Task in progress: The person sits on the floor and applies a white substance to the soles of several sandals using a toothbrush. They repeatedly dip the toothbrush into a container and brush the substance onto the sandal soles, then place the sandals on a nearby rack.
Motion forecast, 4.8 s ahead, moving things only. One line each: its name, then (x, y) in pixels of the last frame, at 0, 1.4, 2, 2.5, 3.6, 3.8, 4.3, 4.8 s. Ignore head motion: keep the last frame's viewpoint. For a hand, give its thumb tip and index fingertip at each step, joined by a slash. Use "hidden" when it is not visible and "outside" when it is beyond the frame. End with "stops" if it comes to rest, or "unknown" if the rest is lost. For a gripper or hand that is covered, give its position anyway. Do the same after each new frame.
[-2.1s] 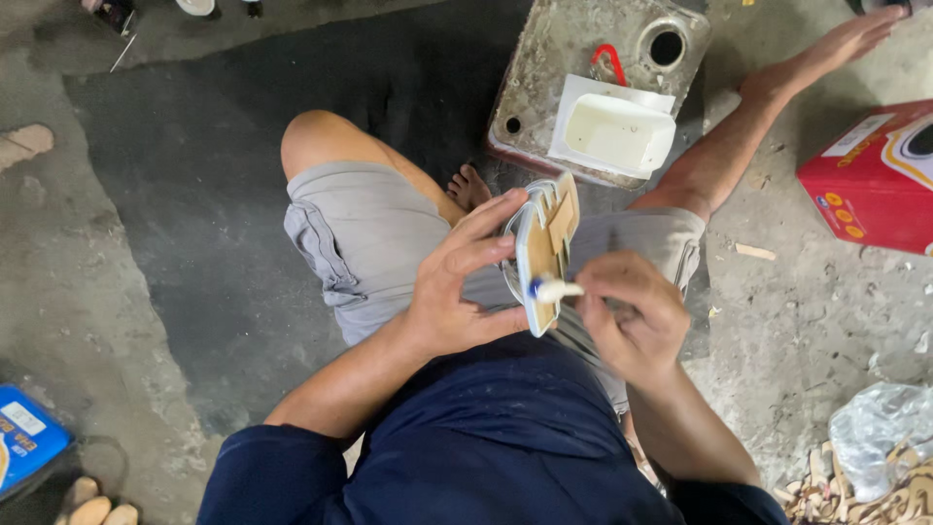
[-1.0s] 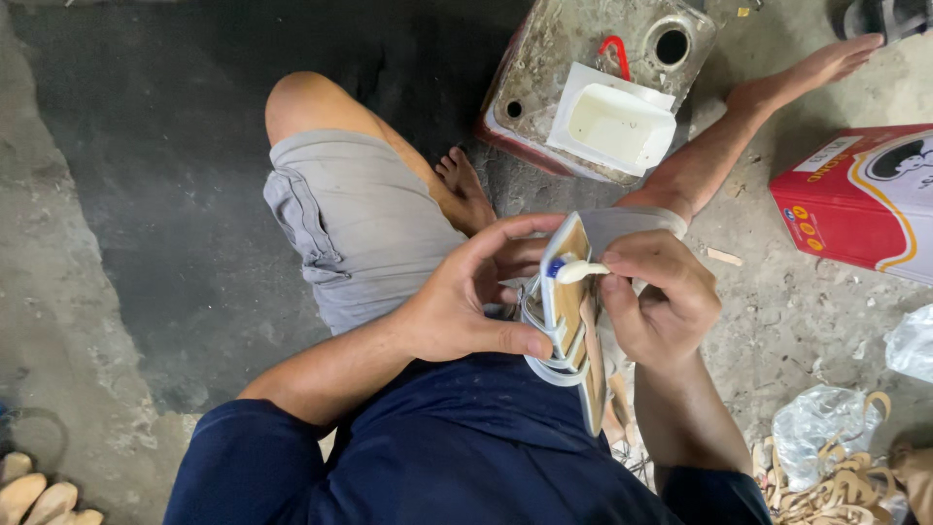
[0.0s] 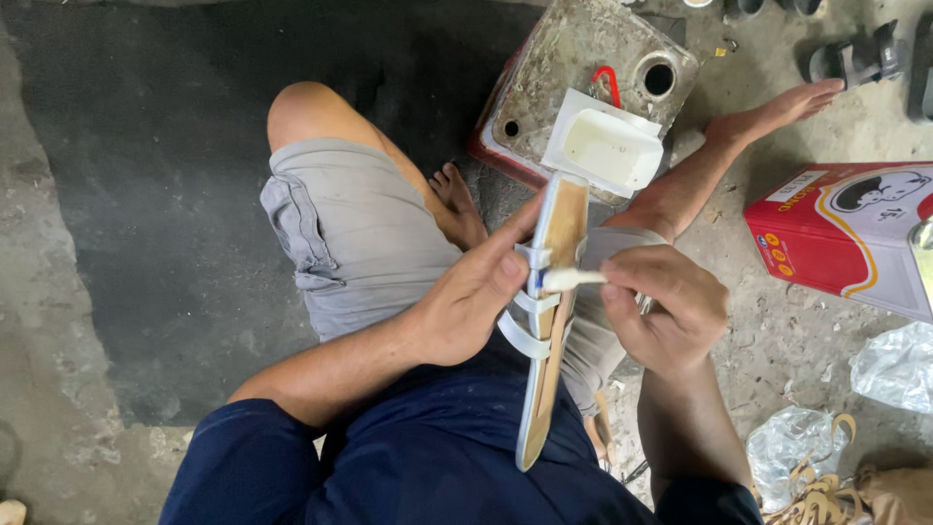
white and blue toothbrush: (595, 277) (612, 234) (654, 157) (635, 223) (584, 276) (587, 302) (589, 307) (591, 310)
white strappy sandal with tan sole: (551, 318) (545, 328) (519, 316) (524, 301) (535, 319) (536, 336) (548, 318) (553, 311)
left hand: (519, 262)/(540, 194) (513, 271)/(558, 212) (491, 252)/(530, 221) (499, 237)/(515, 196) (529, 275)/(535, 209) (519, 353)/(532, 233) (534, 348)/(536, 216) (535, 349)/(533, 213)
right hand: (609, 275)/(615, 268) (622, 245)/(631, 234) (656, 162)/(657, 153) (645, 232)/(644, 225) (594, 281)/(595, 269) (592, 300)/(595, 290) (593, 308)/(599, 297) (596, 311)/(601, 301)

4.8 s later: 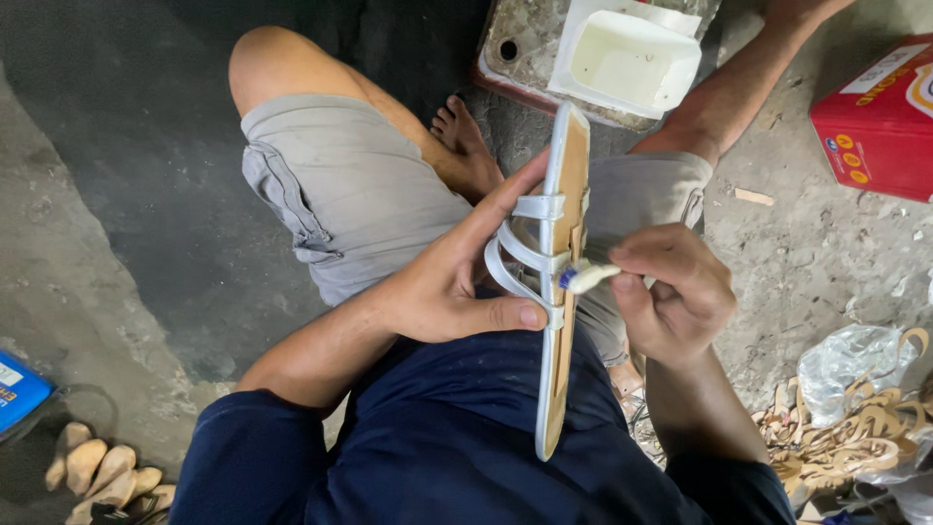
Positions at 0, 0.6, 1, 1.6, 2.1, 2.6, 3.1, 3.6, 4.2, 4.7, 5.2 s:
white and blue toothbrush: (611, 270) (602, 282) (610, 285) (610, 234) (669, 67) (590, 233) (589, 271) (607, 325) (629, 236) (697, 30) (650, 184)
white strappy sandal with tan sole: (561, 280) (540, 241) (542, 247) (547, 271) (515, 202) (522, 180) (515, 167) (516, 148) (554, 188) (504, 165) (533, 167)
left hand: (541, 324)/(533, 161) (527, 269)/(485, 123) (532, 276)/(494, 130) (514, 288)/(519, 162) (483, 175)/(478, 115) (503, 192)/(473, 89) (490, 181)/(456, 76) (480, 149)/(460, 101) (523, 214)/(517, 151) (535, 210)/(500, 118) (551, 183)/(512, 159)
right hand: (616, 270)/(623, 259) (603, 281)/(609, 271) (618, 280)/(621, 267) (619, 240)/(620, 227) (657, 77)/(667, 74) (597, 238)/(594, 222) (593, 270)/(598, 261) (567, 300)/(613, 276) (610, 255)/(622, 224) (685, 47)/(679, 30) (658, 193)/(655, 169)

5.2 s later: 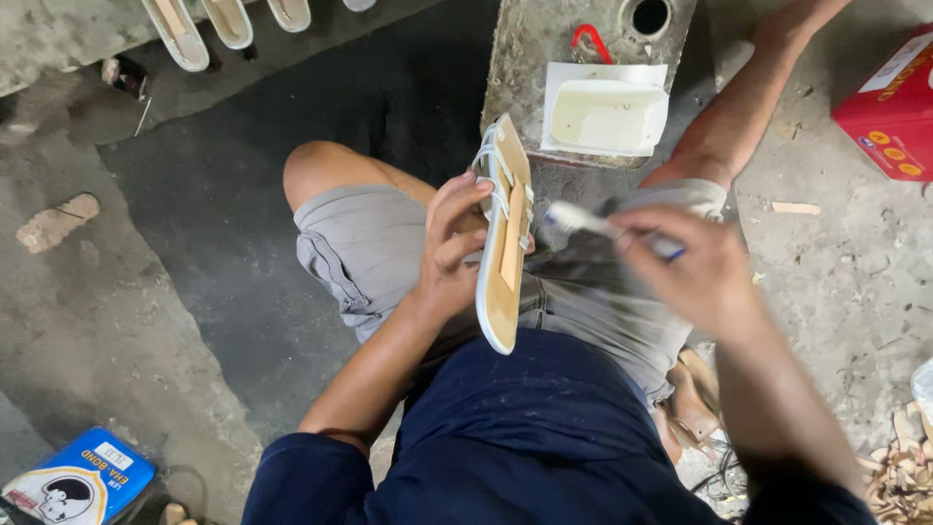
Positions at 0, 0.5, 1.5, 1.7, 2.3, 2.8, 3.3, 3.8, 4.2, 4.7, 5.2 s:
white and blue toothbrush: (615, 232) (552, 286) (577, 244) (582, 249) (585, 269) (579, 258) (578, 261) (601, 300) (668, 109) (605, 242) (576, 279)
white strappy sandal with tan sole: (504, 233) (500, 225) (538, 251) (540, 254) (526, 254) (525, 247) (514, 249) (524, 234) (508, 210) (508, 192) (519, 201)
left hand: (529, 243)/(479, 231) (525, 237)/(479, 225) (552, 327)/(533, 222) (549, 337)/(529, 215) (523, 337)/(512, 197) (488, 279)/(519, 206) (477, 271)/(510, 201) (492, 257)/(511, 196) (480, 221)/(506, 243) (497, 265)/(501, 246) (508, 280)/(514, 260)
right hand: (624, 238)/(616, 218) (559, 293)/(554, 276) (581, 255)/(584, 236) (586, 257)/(590, 239) (594, 276)/(596, 265) (586, 265)/(590, 258) (587, 265)/(587, 259) (603, 295)/(602, 288) (652, 112)/(649, 106) (607, 246)/(601, 232) (585, 279)/(584, 273)

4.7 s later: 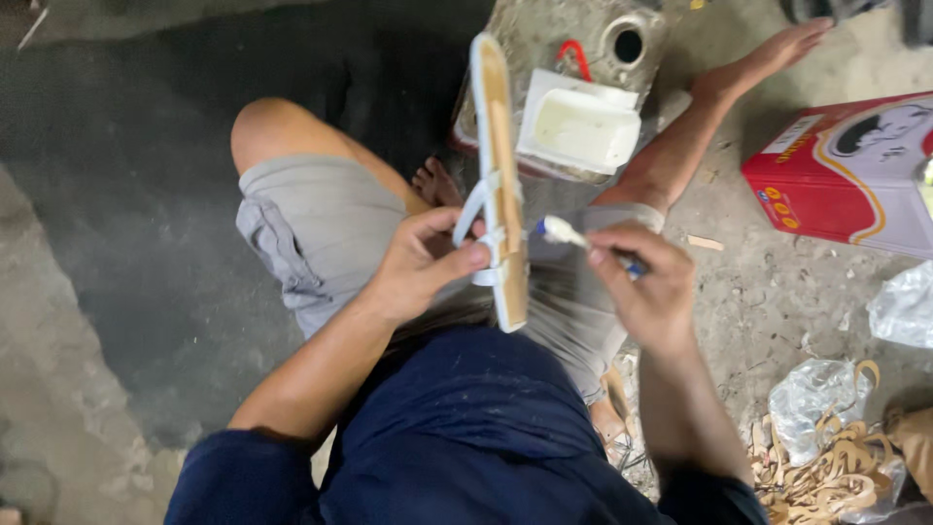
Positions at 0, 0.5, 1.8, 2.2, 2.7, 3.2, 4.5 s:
white and blue toothbrush: (590, 245) (562, 278) (609, 167) (589, 67) outside (504, 76) (544, 132)
white strappy sandal with tan sole: (500, 182) (513, 192) (464, 180) (435, 190) (247, 110) outside outside
left hand: (480, 255)/(484, 237) (498, 271)/(503, 252) (516, 293)/(516, 255) (480, 275)/(454, 231) (327, 172)/(202, 75) outside unknown
right hand: (590, 249)/(589, 234) (570, 279)/(572, 273) (592, 190)/(559, 174) (551, 147)/(537, 113) (384, 65)/(391, 22) (468, 103)/(490, 98) (506, 139)/(520, 136)

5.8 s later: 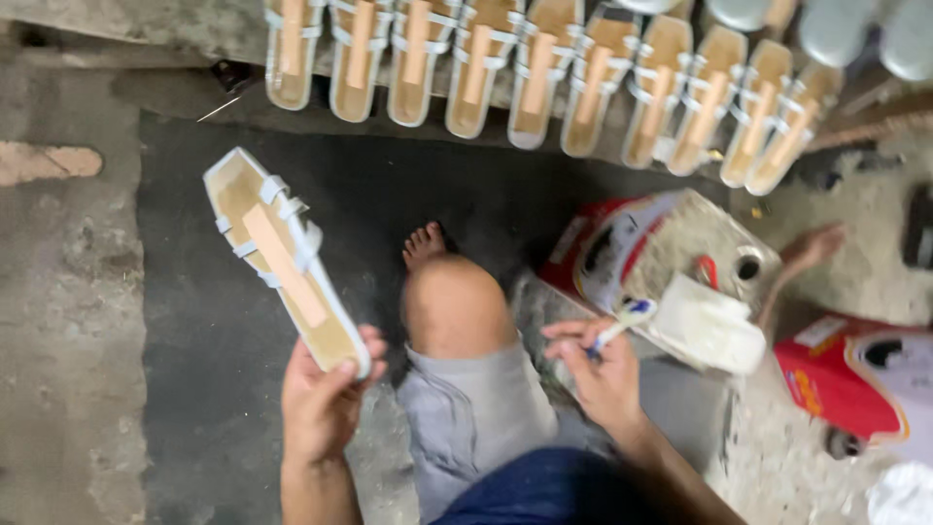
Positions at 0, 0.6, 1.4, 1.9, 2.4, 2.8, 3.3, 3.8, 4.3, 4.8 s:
white and blue toothbrush: (609, 332) (715, 441) (793, 403) (713, 479) (736, 498) (738, 520) outside outside outside outside
white strappy sandal with tan sole: (284, 262) (664, 463) (669, 442) (711, 454) (728, 471) (738, 486) outside outside outside outside
left hand: (350, 361)/(342, 321) (666, 469)/(684, 385) (677, 494)/(651, 422) (690, 506)/(713, 491) (701, 524)/(738, 517) outside/(749, 517) outside/(757, 519) outside/(745, 498) outside/(730, 476) outside/(747, 484)
right hand: (567, 343)/(584, 342) (682, 487)/(691, 471) (791, 419)/(788, 408) (721, 493)/(723, 476) (737, 503)/(747, 496) (738, 523)/(752, 516) outside outside/(756, 523) outside outside

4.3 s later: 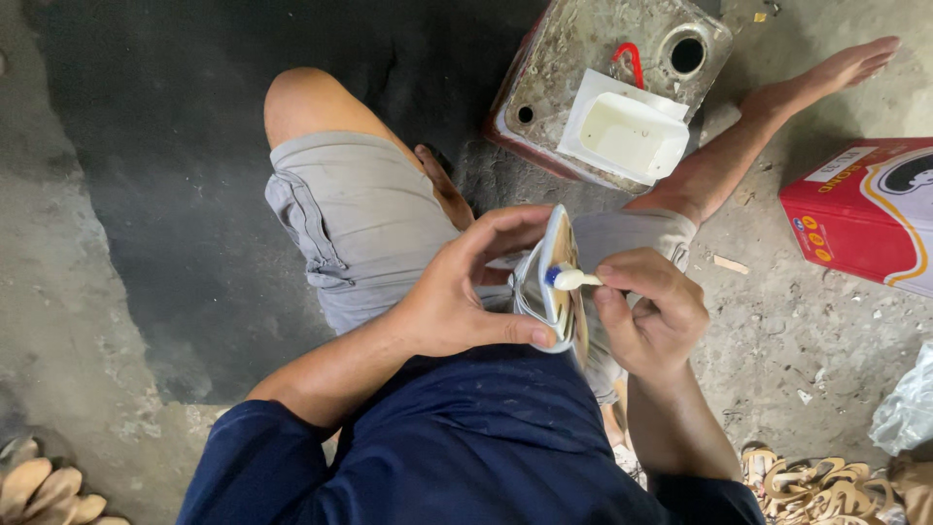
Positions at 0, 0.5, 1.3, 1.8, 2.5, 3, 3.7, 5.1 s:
white and blue toothbrush: (598, 280) (607, 274) (600, 275) (607, 271) (619, 223) (667, 159) (606, 255) (593, 305)
white strappy sandal with tan sole: (560, 284) (572, 331) (555, 305) (553, 310) (551, 319) (508, 309) (535, 295) (545, 326)
left hand: (544, 343)/(545, 211) (541, 343)/(565, 219) (512, 250)/(540, 184) (517, 255)/(547, 185) (503, 251)/(558, 204) (470, 229)/(521, 223) (507, 239)/(527, 185) (529, 334)/(532, 213)
right hand: (604, 282)/(610, 273) (618, 275)/(625, 266) (610, 270)/(619, 263) (617, 269)/(623, 263) (625, 239)/(624, 226) (665, 181)/(666, 171) (612, 256)/(610, 240) (601, 305)/(605, 292)

